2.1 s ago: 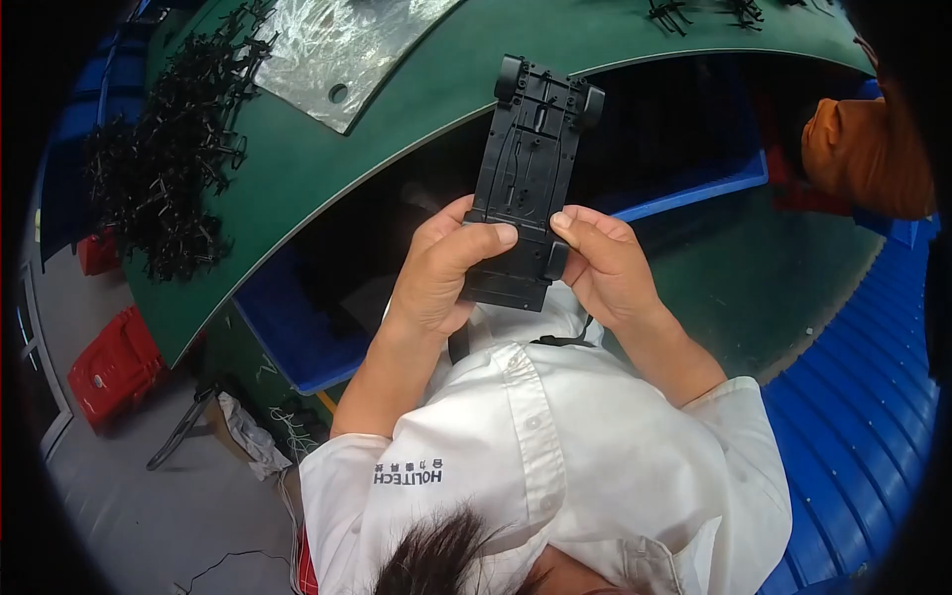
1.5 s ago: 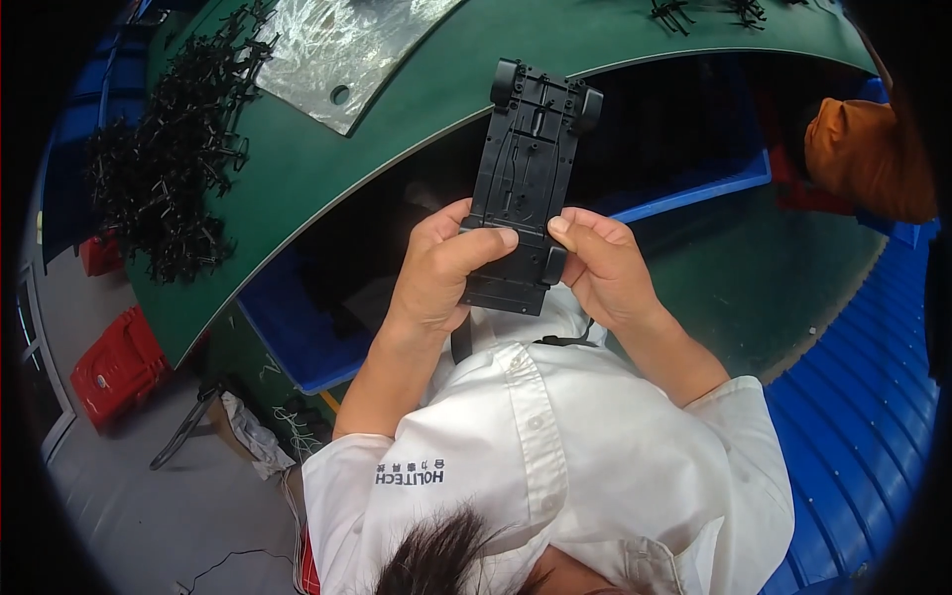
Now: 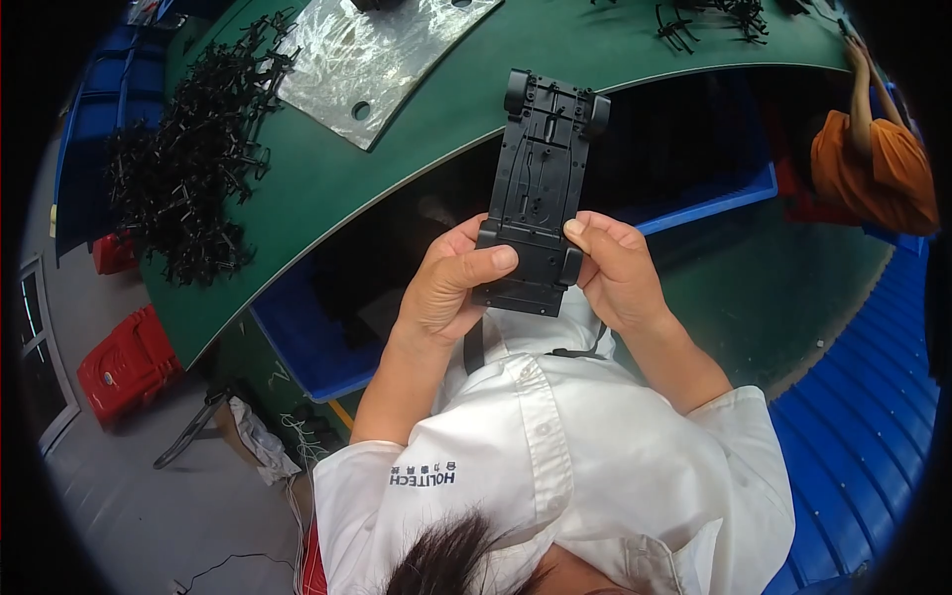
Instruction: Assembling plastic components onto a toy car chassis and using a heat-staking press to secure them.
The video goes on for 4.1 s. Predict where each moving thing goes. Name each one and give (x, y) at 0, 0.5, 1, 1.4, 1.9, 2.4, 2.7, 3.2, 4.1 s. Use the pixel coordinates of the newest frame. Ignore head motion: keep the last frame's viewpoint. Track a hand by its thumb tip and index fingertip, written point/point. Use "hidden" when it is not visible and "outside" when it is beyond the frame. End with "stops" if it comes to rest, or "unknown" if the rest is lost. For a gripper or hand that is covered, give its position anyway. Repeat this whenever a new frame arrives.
black plastic toy car chassis: (537, 189) (546, 184) (549, 183) (548, 184) (543, 181) (553, 173) (559, 176) (643, 179) (663, 181)
left hand: (512, 255)/(526, 220) (515, 242)/(528, 219) (512, 241)/(512, 212) (514, 243)/(515, 214) (508, 233)/(505, 208) (505, 231)/(518, 204) (517, 247)/(523, 210) (629, 302)/(598, 233) (615, 265)/(620, 242)

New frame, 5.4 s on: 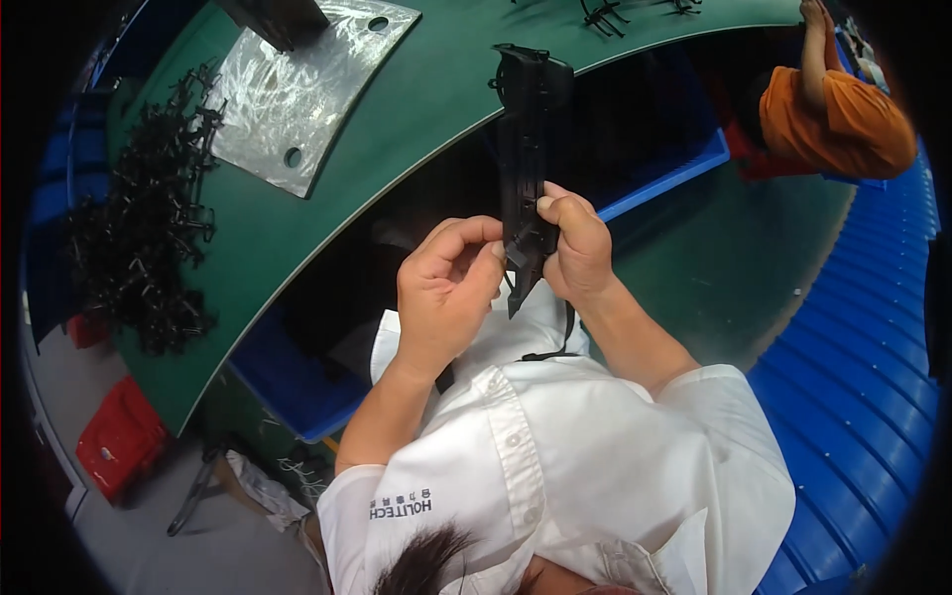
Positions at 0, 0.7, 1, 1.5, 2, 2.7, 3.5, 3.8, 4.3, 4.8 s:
black plastic toy car chassis: (524, 171) (495, 181) (495, 177) (484, 180) (491, 178) (506, 178) (590, 190) (595, 187) (599, 188) (604, 188)
left hand: (503, 252)/(507, 236) (481, 234)/(487, 224) (475, 247)/(483, 222) (484, 257)/(475, 221) (485, 251)/(474, 214) (476, 242)/(486, 214) (573, 261)/(577, 246) (575, 260)/(579, 245) (580, 270)/(579, 257) (585, 280)/(590, 267)
right hand: (548, 201)/(520, 207) (534, 206)/(519, 227) (530, 205)/(525, 231) (522, 205)/(517, 231) (527, 201)/(512, 216) (539, 198)/(526, 215) (575, 205)/(571, 234) (575, 212)/(569, 230) (571, 236)/(581, 238) (559, 242)/(582, 249)

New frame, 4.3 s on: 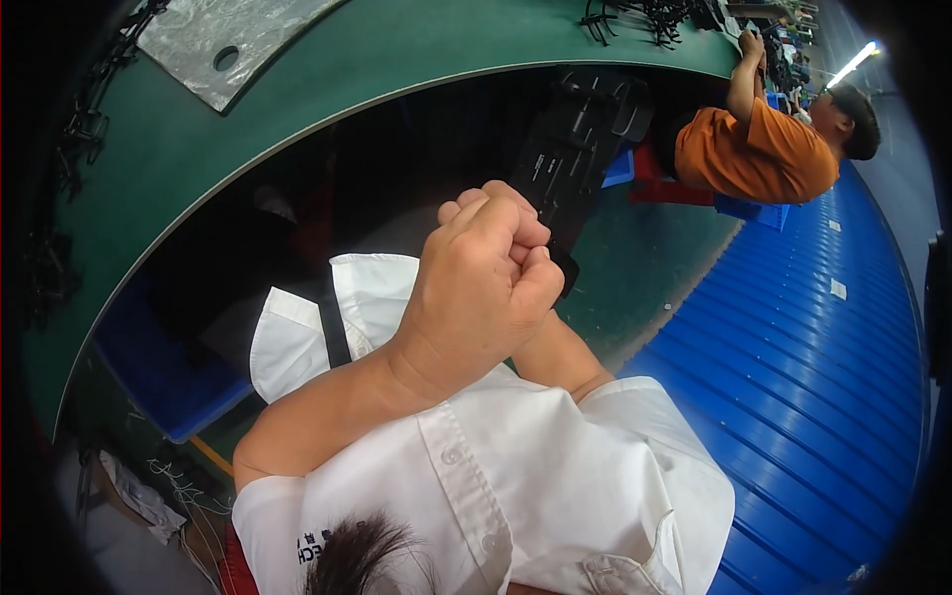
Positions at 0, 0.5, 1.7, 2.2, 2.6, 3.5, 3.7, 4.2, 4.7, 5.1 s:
black plastic toy car chassis: (562, 176) (574, 176) (611, 157) (621, 146) (570, 112) (482, 80) (479, 77) (457, 69) (420, 11) outside
left hand: (530, 256)/(533, 241) (537, 266)/(548, 253) (560, 240)/(573, 230) (594, 256)/(594, 203) (531, 211)/(529, 155) (402, 128)/(437, 109) (397, 129)/(435, 108) (372, 102)/(417, 97) (311, 1)/(376, 14) outside
right hand: (517, 219)/(524, 224) (511, 223)/(529, 235) (563, 194)/(562, 210) (609, 162)/(583, 180) (564, 149)/(544, 151) (526, 120)/(486, 123) (524, 122)/(482, 126) (506, 103)/(457, 109) (475, 35)/(425, 33) outside

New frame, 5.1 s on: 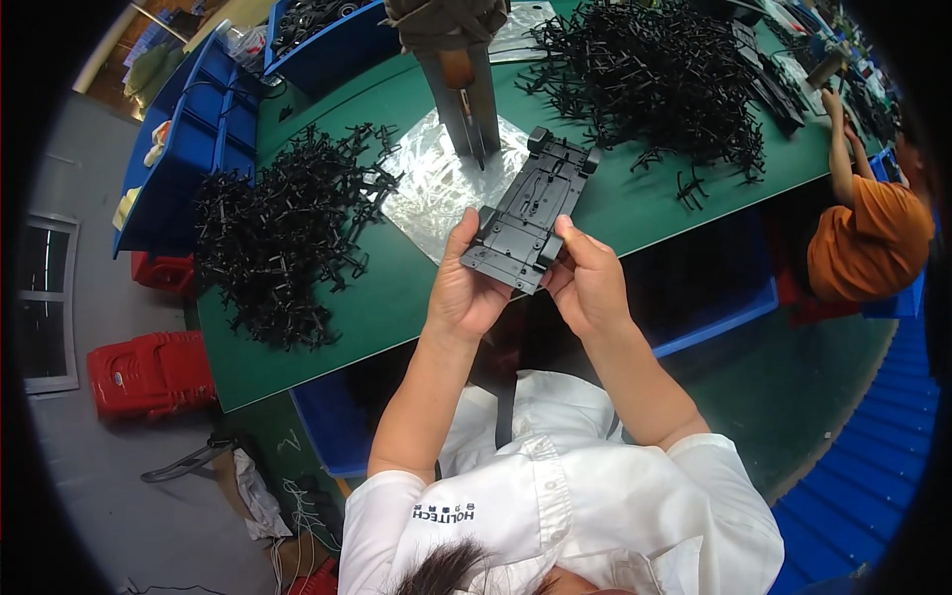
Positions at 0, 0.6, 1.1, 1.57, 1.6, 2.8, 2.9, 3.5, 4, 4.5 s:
black plastic toy car chassis: (535, 205) (515, 191) (510, 186) (512, 178) stops
left hand: (467, 209)/(511, 207) (448, 190)/(495, 192) (450, 185)/(484, 187) (447, 172)/(483, 173) (448, 172)/(483, 173) (451, 171)/(487, 169) (451, 170)/(487, 168) (448, 170)/(483, 173) stops
right hand: (570, 215)/(540, 220) (548, 200)/(522, 204) (540, 194)/(511, 199) (538, 188)/(511, 193) (539, 188)/(511, 193) (542, 185)/(514, 191) (542, 185)/(514, 192) (539, 182)/(511, 190) stops

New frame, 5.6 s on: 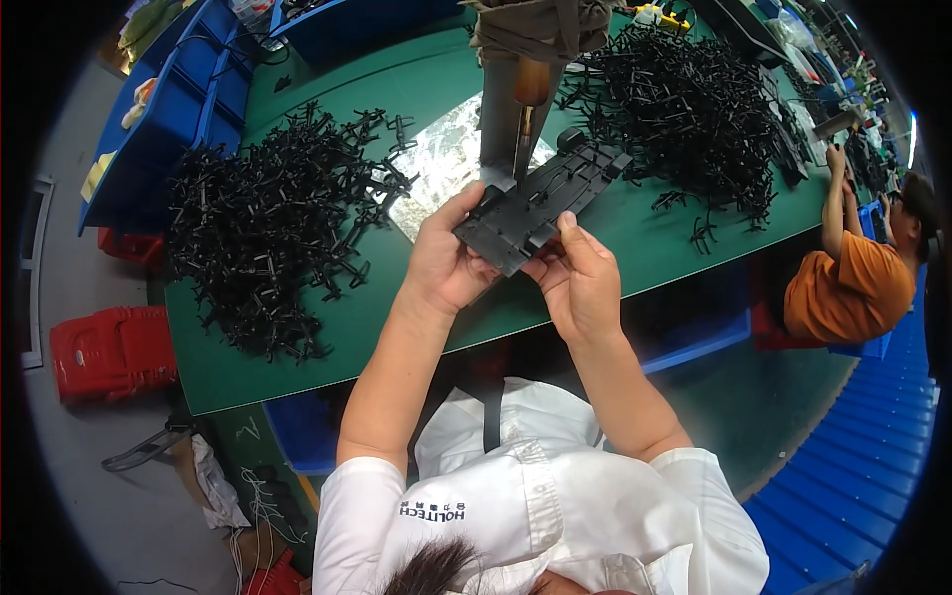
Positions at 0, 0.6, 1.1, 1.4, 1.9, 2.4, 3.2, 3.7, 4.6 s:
black plastic toy car chassis: (543, 202) (530, 211) (525, 202) (524, 200) (523, 197) stops
left hand: (472, 185)/(507, 198) (458, 199)/(497, 203) (455, 186)/(493, 199) (454, 181)/(494, 195) (457, 177)/(495, 184) (457, 177)/(491, 185) (457, 176)/(484, 189) (456, 180)/(481, 195) (454, 184)/(476, 198)
right hand: (573, 214)/(541, 217) (560, 225)/(528, 228) (553, 215)/(521, 220) (553, 209)/(527, 220) (554, 205)/(519, 208) unknown

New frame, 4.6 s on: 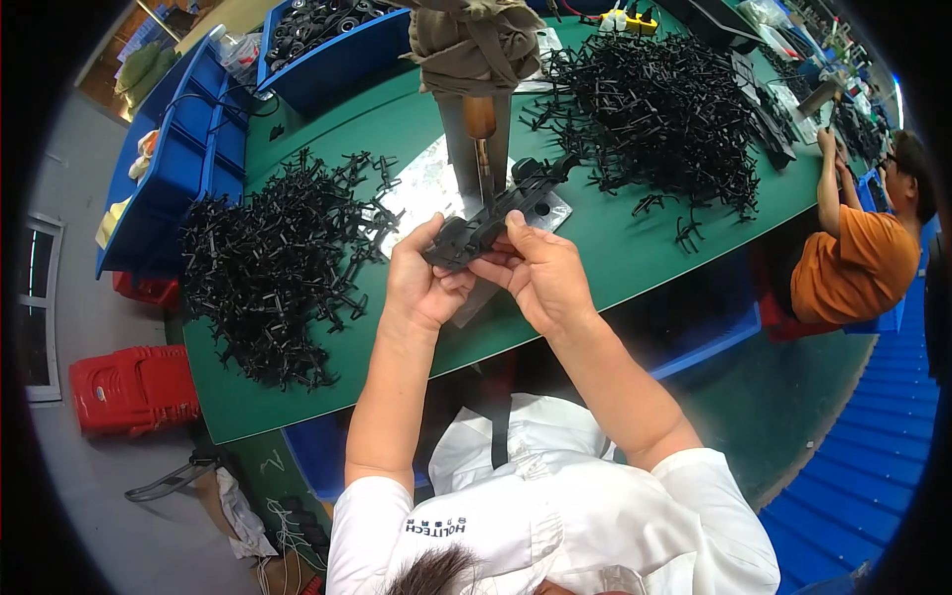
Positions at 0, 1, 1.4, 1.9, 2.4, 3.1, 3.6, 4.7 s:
black plastic toy car chassis: (500, 213) (537, 305) (495, 351) (471, 330) (468, 271) (454, 240) (453, 230) (455, 223)
left hand: (436, 215)/(456, 226) (490, 330)/(506, 323) (483, 411)/(479, 381) (486, 389)/(469, 357) (527, 320)/(493, 299) (513, 274)/(491, 261) (513, 262)/(487, 253) (518, 254)/(491, 242)
right hand: (519, 213)/(490, 226) (569, 314)/(541, 320) (541, 346)/(511, 360) (542, 330)/(507, 337) (546, 247)/(528, 273) (531, 218)/(523, 241) (528, 203)/(517, 224) (529, 197)/(522, 216)

